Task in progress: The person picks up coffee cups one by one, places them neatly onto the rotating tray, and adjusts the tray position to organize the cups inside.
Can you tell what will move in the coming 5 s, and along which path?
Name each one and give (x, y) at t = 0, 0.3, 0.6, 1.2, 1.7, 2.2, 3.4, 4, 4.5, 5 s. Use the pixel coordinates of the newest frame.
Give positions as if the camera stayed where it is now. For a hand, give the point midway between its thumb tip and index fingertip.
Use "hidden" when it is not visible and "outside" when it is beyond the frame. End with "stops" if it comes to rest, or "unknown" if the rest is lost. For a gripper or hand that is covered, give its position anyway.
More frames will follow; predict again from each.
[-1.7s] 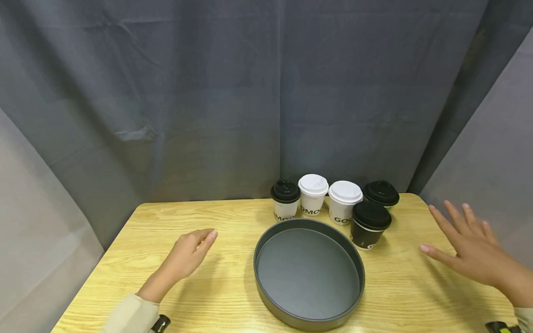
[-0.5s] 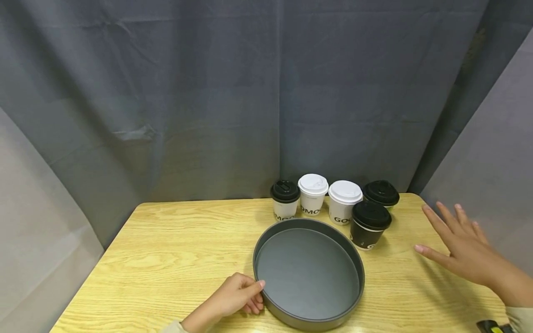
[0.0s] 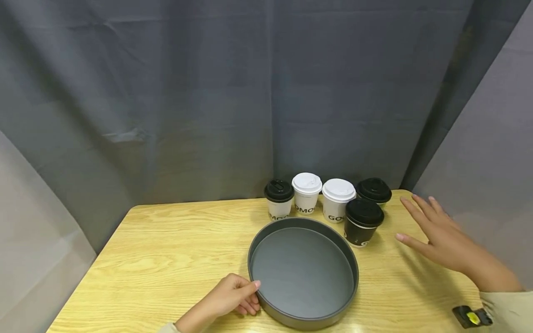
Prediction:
black coffee cup with black lid: (362, 222) (362, 222) (362, 222) (360, 221) (360, 221) (357, 215) (312, 285) stops
left hand: (267, 289) (266, 289) (266, 288) (266, 289) (266, 289) (266, 289) (266, 290) (266, 289) (267, 289) (275, 303)
right hand: (404, 215) (378, 211) (360, 211) (356, 210) (358, 207) (355, 203) (308, 282) (308, 285) (312, 286) (345, 247)

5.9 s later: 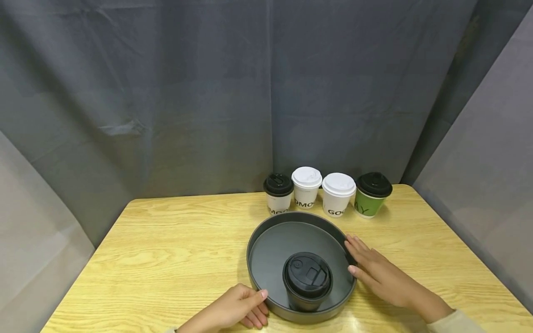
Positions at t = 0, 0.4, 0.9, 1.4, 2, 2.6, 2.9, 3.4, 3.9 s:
black coffee cup with black lid: (306, 281) (288, 277) (276, 270) (276, 269) (276, 269) (270, 263) stops
left hand: (274, 299) (262, 277) (257, 262) (260, 283) (279, 306) (270, 296) stops
right hand: (352, 252) (353, 277) (345, 293) (350, 256) (352, 248) (356, 263) (356, 269) (356, 255) (388, 189)

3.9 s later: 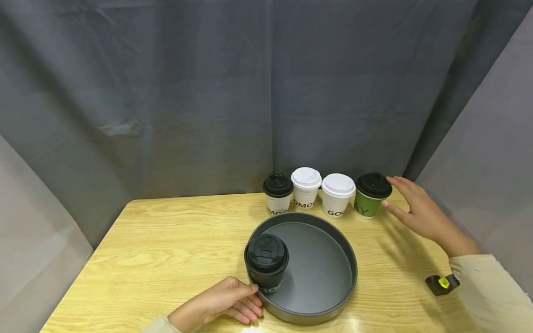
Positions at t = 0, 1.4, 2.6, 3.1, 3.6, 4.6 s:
green coffee cup with black lid: (371, 194) (368, 196) (370, 203) (324, 257) (312, 278) (311, 279)
right hand: (388, 190) (371, 183) (372, 194) (328, 249) (312, 273) (313, 274)

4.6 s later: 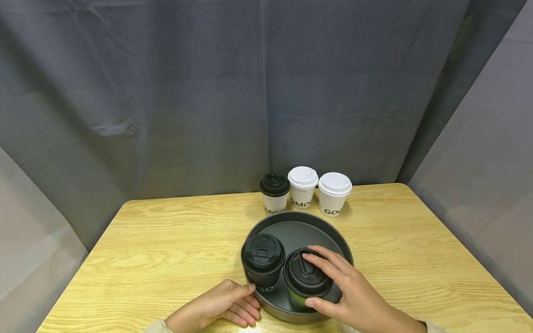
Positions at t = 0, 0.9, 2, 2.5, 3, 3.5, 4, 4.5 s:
black coffee cup with black lid: (263, 261) (263, 261) (258, 247) (260, 232) (260, 232) (260, 232) (262, 228) (270, 221)
green coffee cup with black lid: (308, 278) (307, 278) (291, 277) (277, 271) (277, 271) (277, 271) (272, 268) (265, 258)
right hand: (309, 274) (351, 248) (348, 278) (336, 294) (347, 260) (348, 253) (350, 261) (346, 281)

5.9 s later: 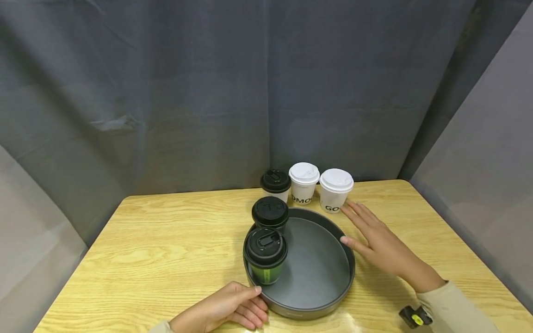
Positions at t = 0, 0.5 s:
right hand: (347, 220) (346, 181)

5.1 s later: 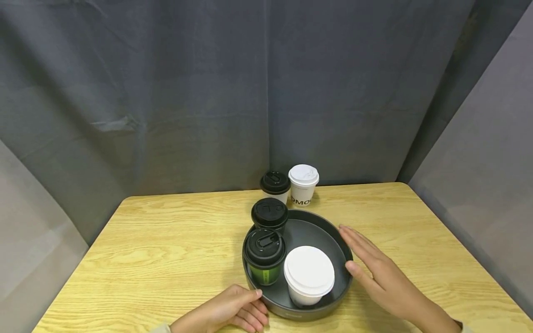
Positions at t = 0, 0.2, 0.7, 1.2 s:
right hand: (348, 244) (361, 239) (354, 248) (352, 255)

